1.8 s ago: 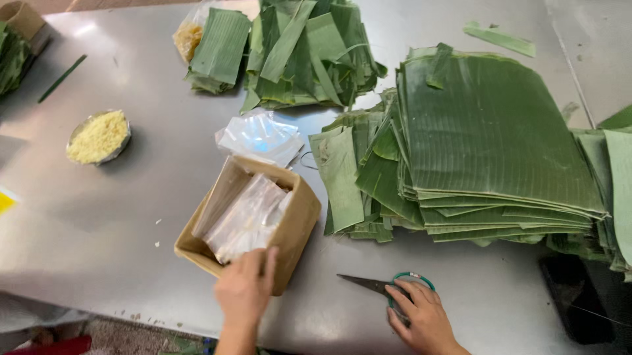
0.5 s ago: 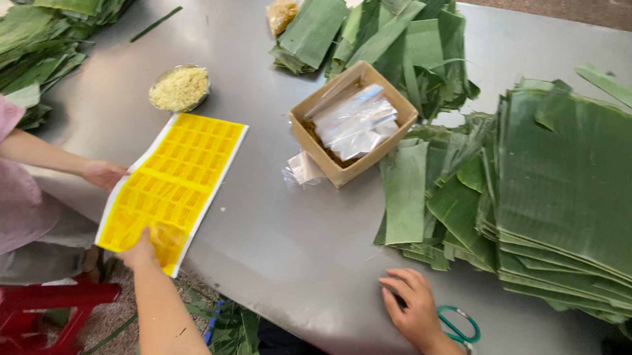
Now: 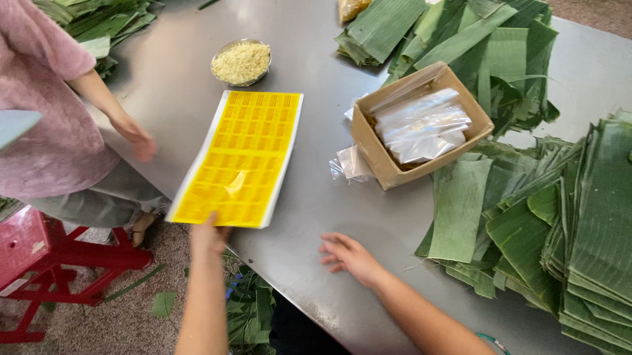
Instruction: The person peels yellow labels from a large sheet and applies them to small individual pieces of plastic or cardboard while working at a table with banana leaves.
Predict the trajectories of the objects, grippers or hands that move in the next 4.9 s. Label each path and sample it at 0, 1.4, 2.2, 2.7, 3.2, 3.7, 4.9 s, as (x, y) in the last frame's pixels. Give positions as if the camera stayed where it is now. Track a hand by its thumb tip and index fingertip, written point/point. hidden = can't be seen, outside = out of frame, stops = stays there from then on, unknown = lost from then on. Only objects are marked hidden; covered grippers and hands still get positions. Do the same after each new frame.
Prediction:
yellow label sheet: (240, 158) (323, 196) (310, 196) (313, 189) (314, 185) (319, 192) (320, 184)
small yellow label: hidden hidden (357, 250) (354, 250) (350, 252) (308, 208) (205, 223)
left hand: (215, 211)/(207, 202) (275, 242)/(265, 229) (347, 261)/(346, 246) (342, 254)/(342, 247) (339, 249)/(339, 247) (292, 207)/(292, 208) (285, 221)/(279, 214)
right hand: (329, 244)/(323, 238) (356, 249)/(367, 245) (357, 256)/(352, 255) (358, 256)/(353, 253) (357, 257)/(354, 257) (371, 248)/(364, 249) (364, 238)/(358, 232)

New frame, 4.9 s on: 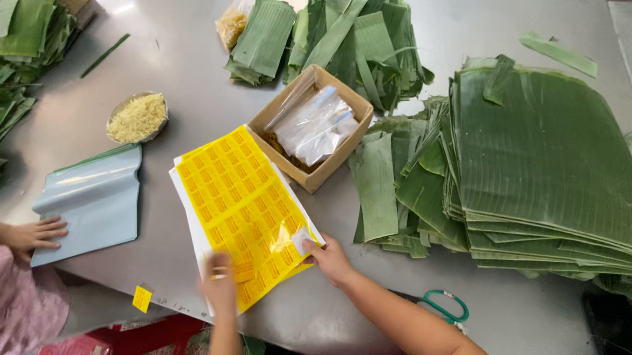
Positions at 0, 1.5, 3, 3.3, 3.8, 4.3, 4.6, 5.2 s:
yellow label sheet: (245, 209) (237, 223) (251, 204) (251, 204) (248, 197) (250, 194) (242, 203) (245, 212)
small yellow label: hidden (296, 253) (173, 295) (175, 294) (170, 297) stops
small yellow label: hidden hidden (247, 259) (247, 259) (247, 259) (247, 259) (247, 259) (269, 263)
left hand: (227, 255)/(220, 250) (289, 255)/(290, 252) (178, 307)/(172, 300) (184, 309)/(177, 302) (276, 262)/(267, 257) (279, 253)/(263, 242) (281, 260)/(264, 250) (282, 259)/(273, 257)
right hand: (306, 241)/(302, 236) (298, 257)/(293, 255) (312, 244)/(309, 239) (311, 246)/(310, 244) (307, 242)/(302, 242) (316, 230)/(314, 227) (312, 236)/(326, 202) (291, 254)/(292, 248)

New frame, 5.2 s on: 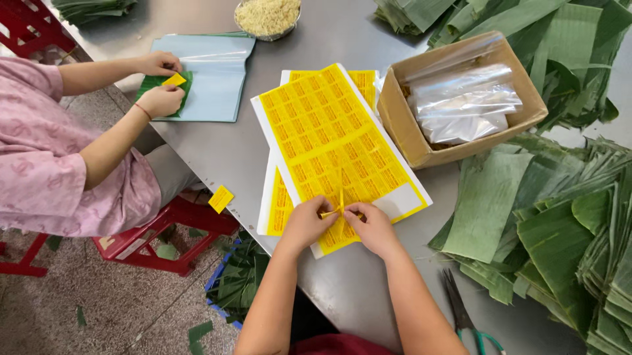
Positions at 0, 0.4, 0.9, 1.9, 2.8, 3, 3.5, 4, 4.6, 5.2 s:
small yellow label: (331, 213) (335, 196) (332, 190) (337, 195) (337, 202) (339, 202) (339, 196) (342, 198) (346, 190) (346, 187)
left hand: (336, 216)/(328, 210) (336, 199)/(329, 182) (333, 195)/(327, 181) (343, 200)/(334, 178) (347, 206)/(347, 205) (347, 202)/(345, 204) (348, 204)/(341, 187) (349, 204)/(338, 186) (346, 199)/(330, 185) (341, 199)/(340, 196)
right hand: (346, 216)/(347, 212) (349, 205)/(346, 208) (359, 192)/(364, 197) (352, 204)/(347, 201) (355, 207)/(352, 208) (356, 203)/(353, 204) (355, 203)/(352, 205) (355, 203)/(352, 203) (357, 201)/(358, 193) (349, 202)/(348, 193)

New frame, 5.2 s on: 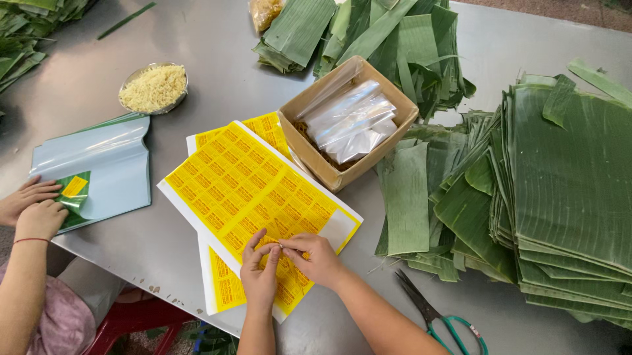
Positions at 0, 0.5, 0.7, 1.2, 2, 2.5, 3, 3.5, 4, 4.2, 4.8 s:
yellow label sheet: (257, 209) (257, 209) (257, 209) (257, 209) (257, 209) (259, 205) (257, 206) (266, 203) (273, 223) (275, 231) (294, 246)
small yellow label: (272, 246) (261, 280) (202, 267) (151, 273) (178, 255) (102, 187) stops
white backing paper scrap: hidden (290, 237) (312, 210) (387, 183) hidden hidden hidden hidden hidden hidden hidden
left hand: (279, 250)/(277, 246) (263, 257)/(261, 255) (187, 280)/(187, 278) (131, 297)/(128, 303) (147, 270)/(126, 271) (285, 247)/(278, 249) (300, 282)/(284, 278) (259, 236)/(251, 238) (180, 210)/(181, 204) (253, 219)/(256, 214) (238, 207)/(241, 216)
right hand: (285, 252)/(281, 243) (302, 235)/(299, 238) (326, 217)/(322, 215) (391, 196)/(390, 192) (262, 286)/(258, 277) (331, 216)/(342, 197) (304, 244)/(298, 232) (299, 266)/(294, 234) (295, 257)/(293, 236) (296, 248)/(298, 214) (319, 223)/(318, 223)

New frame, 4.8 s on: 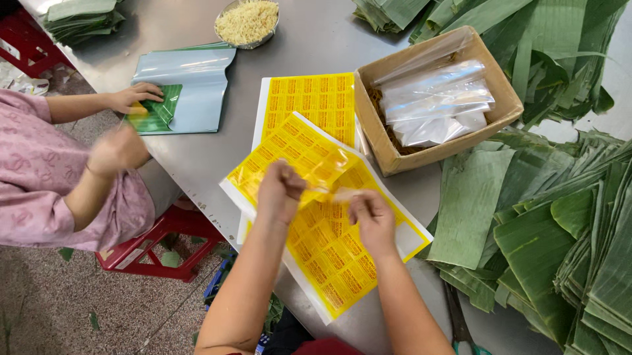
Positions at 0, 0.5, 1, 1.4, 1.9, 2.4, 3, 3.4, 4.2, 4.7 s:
yellow label sheet: (324, 212) (302, 221) (315, 214) (338, 220) (340, 217) (335, 215) (286, 219) (234, 228) (229, 234) (230, 236)
left hand: (282, 158)/(282, 167) (273, 184)/(276, 190) (342, 188)/(347, 192) (205, 194)/(210, 188) (252, 260)/(235, 234) (305, 205)/(313, 200) (246, 236)/(254, 230) (208, 263)/(215, 256) (224, 272)/(226, 259) (226, 277)/(229, 264)
right hand: (356, 198)/(355, 197) (328, 216)/(327, 220) (335, 216)/(338, 202) (343, 204)/(343, 190) (348, 204)/(347, 189) (351, 199)/(356, 186) (289, 255)/(287, 240) (224, 268)/(219, 253) (217, 264)/(212, 259) (212, 275)/(210, 264)

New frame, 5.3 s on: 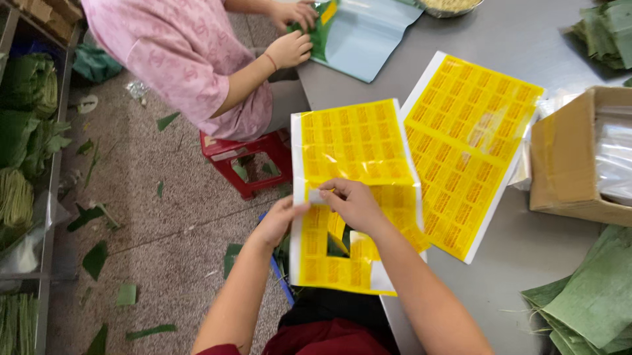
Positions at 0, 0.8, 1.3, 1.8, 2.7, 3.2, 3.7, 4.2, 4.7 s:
yellow label sheet: (355, 194) (354, 206) (351, 201) (361, 197) (353, 199) (349, 178) (340, 173) (341, 166) (350, 174)
small yellow label: (318, 195) (315, 196) (325, 187) (319, 88) hidden hidden hidden hidden hidden
small yellow label: hidden hidden hidden hidden hidden hidden hidden (322, 203) (341, 189)
left hand: (307, 207)/(315, 200) (306, 201)/(313, 200) (302, 197)/(310, 193) (314, 205)/(323, 202) (312, 203)/(318, 191) (311, 191)/(320, 183) (323, 218)/(326, 215) (324, 227)/(330, 216) (329, 239)/(339, 227)
right hand: (322, 196)/(319, 194) (328, 205)/(307, 200) (330, 190)/(327, 182) (319, 85)/(326, 79) (331, 193)/(326, 186) (327, 217)/(327, 189) (324, 211)/(322, 196) (335, 218)/(322, 208) (355, 182)/(354, 179)

